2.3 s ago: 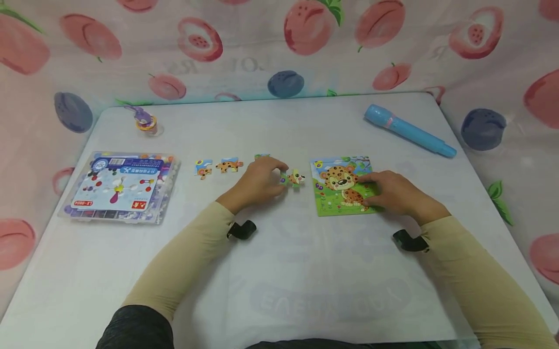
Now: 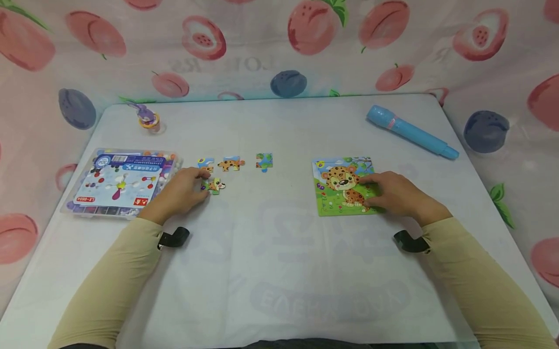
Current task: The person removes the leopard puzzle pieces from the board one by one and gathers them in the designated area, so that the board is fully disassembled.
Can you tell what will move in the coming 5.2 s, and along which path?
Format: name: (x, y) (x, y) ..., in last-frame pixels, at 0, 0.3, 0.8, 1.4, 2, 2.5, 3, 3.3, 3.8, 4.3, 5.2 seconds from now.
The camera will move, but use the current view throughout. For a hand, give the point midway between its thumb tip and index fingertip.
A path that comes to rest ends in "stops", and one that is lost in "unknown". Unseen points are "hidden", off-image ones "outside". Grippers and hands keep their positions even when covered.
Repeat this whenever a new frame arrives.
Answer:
left hand: (212, 185) (209, 184) (207, 183) (218, 181) (216, 182) (214, 181) (238, 176) (270, 176) (309, 183) (339, 184) (349, 181)

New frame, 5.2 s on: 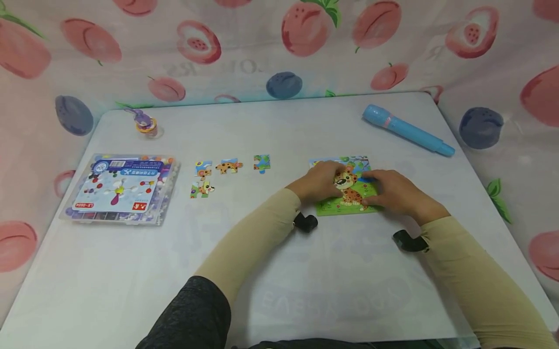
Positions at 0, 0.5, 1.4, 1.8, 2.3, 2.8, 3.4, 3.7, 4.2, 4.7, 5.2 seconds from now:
puzzle piece with leopard nose: (343, 182) (344, 181) (339, 179) (325, 178) (297, 175) (265, 177) (235, 181) (226, 183) stops
left hand: (346, 180) (347, 179) (337, 175) (321, 174) (295, 171) (263, 175) (233, 179) (224, 182) (222, 185) (223, 187) (235, 178)

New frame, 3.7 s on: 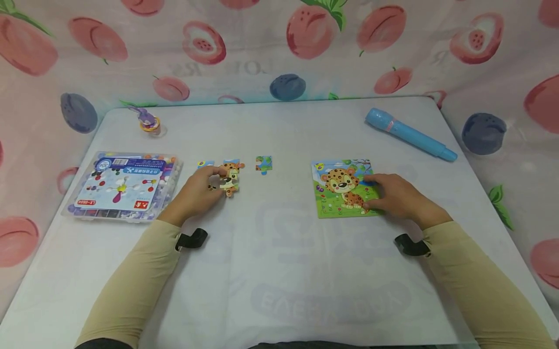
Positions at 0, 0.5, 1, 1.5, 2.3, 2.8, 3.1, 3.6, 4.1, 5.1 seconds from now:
left hand: (226, 182) (224, 186) (224, 187) (237, 178) (282, 185) (316, 187) (336, 183) (354, 183) stops

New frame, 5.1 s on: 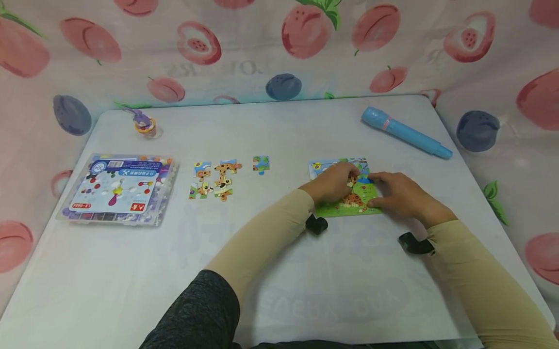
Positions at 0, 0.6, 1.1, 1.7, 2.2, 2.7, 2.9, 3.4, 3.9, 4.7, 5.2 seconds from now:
puzzle piece with blue pond and grass: (362, 181) (359, 178) (338, 171) (300, 174) (276, 179) (256, 181) (253, 182) stops
left hand: (355, 181) (351, 176) (330, 170) (292, 170) (268, 175) (248, 178) (245, 179) (245, 181) (246, 178) (280, 179) (307, 192)

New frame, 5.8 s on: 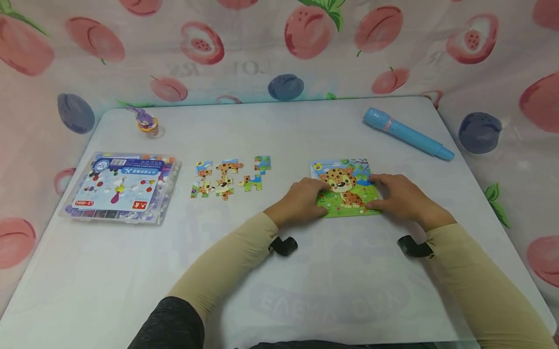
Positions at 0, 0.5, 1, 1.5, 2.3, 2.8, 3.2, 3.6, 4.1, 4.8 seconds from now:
right hand: (369, 191) (366, 192) (365, 192) (361, 192) (356, 192) stops

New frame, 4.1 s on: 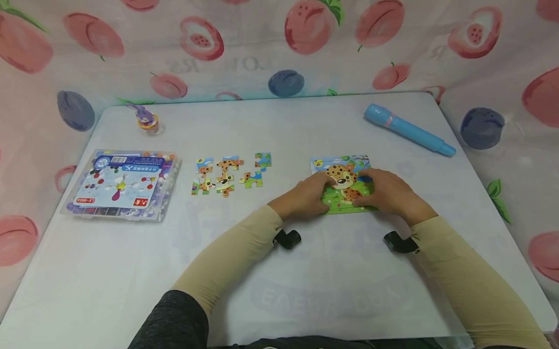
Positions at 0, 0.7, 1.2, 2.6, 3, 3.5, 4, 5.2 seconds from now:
green grass corner puzzle piece: (331, 199) (331, 198) (312, 198) (209, 189) (200, 198) (201, 206) stops
left hand: (333, 194) (333, 195) (313, 197) (208, 186) (200, 196) (202, 204) (205, 205) (207, 204)

